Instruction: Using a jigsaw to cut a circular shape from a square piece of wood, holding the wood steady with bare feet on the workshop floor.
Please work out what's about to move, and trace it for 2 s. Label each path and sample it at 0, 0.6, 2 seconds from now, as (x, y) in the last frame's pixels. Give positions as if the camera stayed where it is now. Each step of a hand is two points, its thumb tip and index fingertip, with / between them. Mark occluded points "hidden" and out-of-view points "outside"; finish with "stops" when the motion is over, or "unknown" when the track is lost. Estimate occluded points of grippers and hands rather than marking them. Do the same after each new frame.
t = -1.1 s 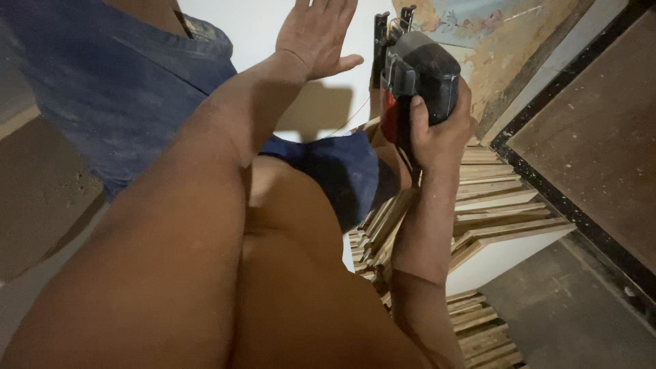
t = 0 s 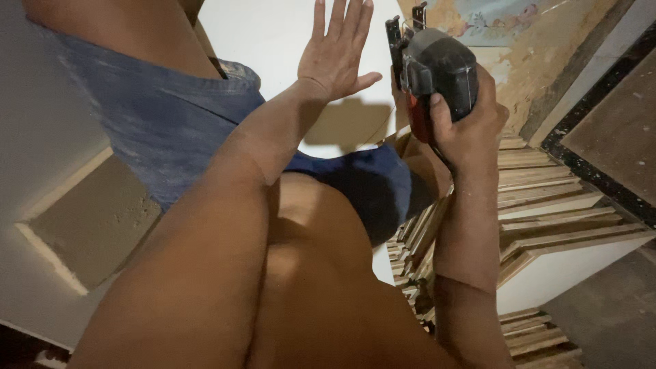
black and red jigsaw: (436, 80) (436, 73) (460, 97)
left hand: (380, 77)/(370, 3) (381, 75)/(371, 2) outside
right hand: (438, 96)/(468, 65) (440, 90)/(469, 57) (473, 101)/(514, 83)

